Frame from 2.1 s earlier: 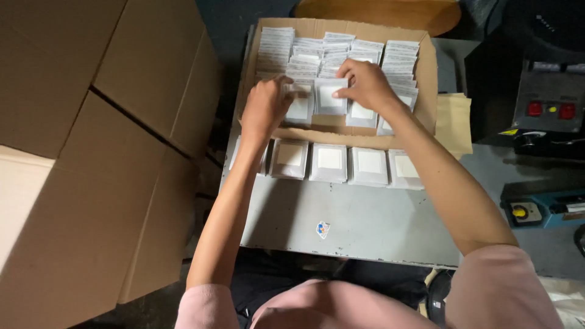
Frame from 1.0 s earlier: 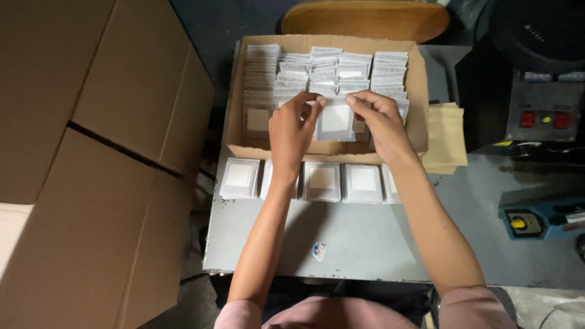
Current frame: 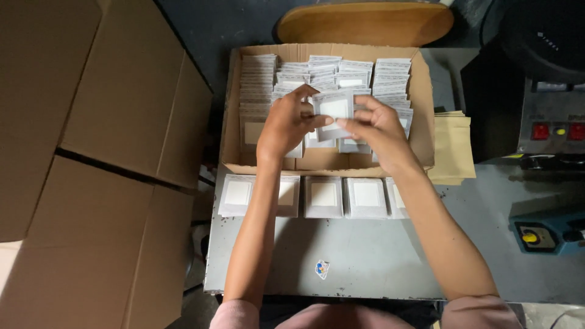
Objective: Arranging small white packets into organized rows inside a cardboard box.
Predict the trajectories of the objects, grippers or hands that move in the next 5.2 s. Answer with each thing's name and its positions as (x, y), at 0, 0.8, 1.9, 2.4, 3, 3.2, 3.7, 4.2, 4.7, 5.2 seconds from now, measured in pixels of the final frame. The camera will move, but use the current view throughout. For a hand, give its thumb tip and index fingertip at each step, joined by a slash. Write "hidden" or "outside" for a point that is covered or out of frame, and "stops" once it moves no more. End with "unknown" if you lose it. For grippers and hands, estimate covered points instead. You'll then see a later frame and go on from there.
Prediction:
small bunch of white square packets: (335, 113) (336, 110) (340, 98) (343, 104) (336, 110) (333, 110) (340, 114) (341, 113) (349, 114) (340, 105)
left hand: (330, 123)/(322, 101) (326, 130)/(323, 95) (333, 101)/(327, 101) (336, 109)/(332, 106) (314, 80)/(321, 103) (331, 103)/(317, 84) (324, 105)/(327, 104) (336, 101)/(331, 108) (347, 118)/(339, 115) (343, 119)/(333, 109)
right hand: (339, 121)/(342, 104) (345, 114)/(348, 119) (345, 111)/(347, 119) (345, 111)/(347, 111) (342, 118)/(346, 116) (344, 117)/(349, 100) (338, 123)/(342, 115) (336, 130)/(342, 117) (348, 109)/(349, 109) (356, 101)/(358, 103)

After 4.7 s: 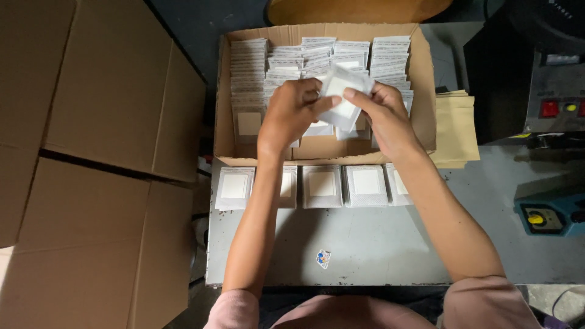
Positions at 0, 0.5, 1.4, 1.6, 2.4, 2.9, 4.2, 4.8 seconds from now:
small bunch of white square packets: (344, 97) (334, 87) (328, 97) (336, 90) (336, 87) (335, 90) (344, 93) (382, 167)
left hand: (342, 101)/(333, 99) (338, 102)/(327, 93) (330, 91)/(312, 98) (333, 104)/(318, 73) (332, 109)/(310, 70) (319, 101)/(304, 76) (322, 106)/(313, 116) (367, 179)/(352, 156)
right hand: (343, 92)/(344, 91) (352, 82)/(354, 85) (350, 89)/(346, 82) (353, 86)/(355, 88) (345, 93)/(353, 72) (340, 96)/(351, 72) (354, 104)/(357, 101) (399, 177)/(421, 175)

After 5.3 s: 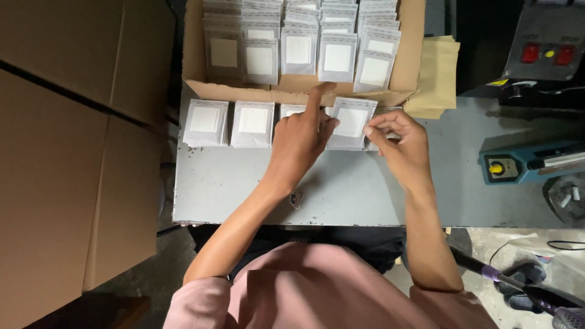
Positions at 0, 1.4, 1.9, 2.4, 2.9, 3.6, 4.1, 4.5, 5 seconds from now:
small bunch of white square packets: (260, 60) (260, 60) (260, 60) (260, 60) (260, 60) (254, 46) (258, 8) (312, 29) (327, 25)
left hand: (331, 124)/(332, 87) (335, 137)/(338, 99) (276, 70)/(262, 35) (205, 45)/(229, 21) (200, 45)/(227, 14) (209, 32)/(219, 16) (208, 26)/(219, 14) (279, 36)/(269, 24) (291, 38)/(295, 53)
right hand: (365, 129)/(371, 124) (373, 131)/(376, 123) (392, 87)/(397, 108) (327, 72)/(324, 61) (279, 52)/(249, 15) (264, 51)/(257, 19) (258, 29)/outside (306, 37)/(303, 23) (322, 32)/(325, 19)

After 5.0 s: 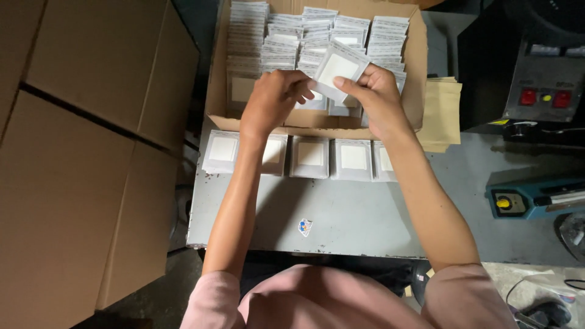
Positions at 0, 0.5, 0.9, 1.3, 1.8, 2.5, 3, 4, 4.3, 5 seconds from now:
small bunch of white square packets: (340, 72) (346, 66) (343, 66) (343, 73) (346, 64) (342, 58) (341, 70) (331, 77) (330, 69) (326, 73)
left hand: (308, 85)/(311, 97) (324, 64)/(314, 72) (328, 58)/(320, 57) (332, 66)/(322, 67) (338, 62)/(326, 46) (337, 63)/(327, 37) (329, 66)/(328, 60) (329, 57)/(323, 35) (321, 54)/(320, 34) (318, 60)/(312, 26)
right hand: (336, 80)/(339, 68) (340, 75)/(347, 68) (345, 67)/(346, 54) (349, 58)/(349, 59) (339, 74)/(353, 52) (340, 71)/(342, 59) (353, 61)/(357, 58) (349, 61)/(355, 71) (342, 66)/(355, 78) (338, 77)/(334, 72)

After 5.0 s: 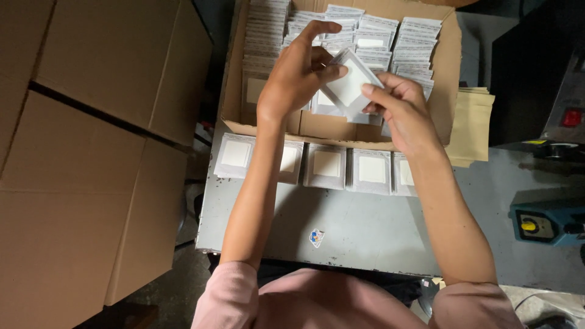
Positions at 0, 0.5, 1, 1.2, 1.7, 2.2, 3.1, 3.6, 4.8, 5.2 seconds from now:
small bunch of white square packets: (349, 82) (363, 69) (364, 73) (354, 85) (361, 95) (359, 82) (370, 74) (374, 60) (387, 68) (391, 62)
left hand: (344, 71)/(340, 33) (352, 83)/(336, 7) (354, 66)/(343, 21) (359, 63)/(350, 29) (361, 76)/(358, 45) (361, 65)/(352, 31) (354, 66)/(337, 54) (368, 86)/(342, 59) (371, 66)/(365, 64) (351, 62)/(366, 56)
right hand: (364, 90)/(359, 82) (375, 75)/(379, 88) (371, 79)/(384, 82) (358, 91)/(370, 93) (378, 73)/(389, 87) (358, 91)/(359, 81) (373, 78)/(375, 68) (366, 84)/(377, 62) (380, 79)/(383, 57) (390, 73)/(399, 51)

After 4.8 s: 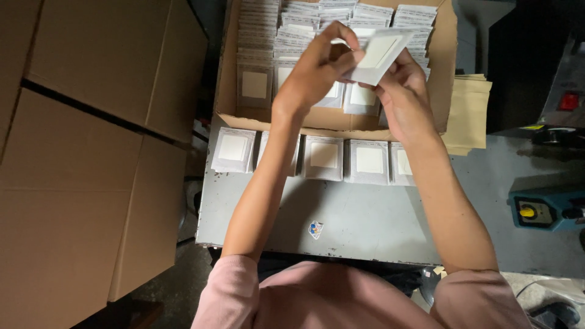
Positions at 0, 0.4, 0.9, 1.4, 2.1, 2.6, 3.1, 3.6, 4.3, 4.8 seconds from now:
small bunch of white square packets: (378, 55) (382, 49) (364, 47) (356, 53) (336, 89) (316, 138) (310, 173) stops
left hand: (362, 53)/(356, 51) (342, 50)/(357, 44) (356, 48)/(347, 10) (346, 51)/(342, 17) (316, 103)/(308, 70) (302, 145)/(264, 118) (292, 180)/(289, 156) (293, 165)/(294, 150) (300, 177)/(296, 165) (272, 108)/(270, 99)
right hand: (372, 67)/(374, 45) (382, 61)/(391, 38) (364, 67)/(366, 65) (367, 69)/(369, 49) (355, 88)/(360, 85) (337, 140)/(354, 125) (333, 171)/(330, 166) (336, 172)/(334, 165) (330, 186)/(332, 177) (390, 116)/(400, 120)

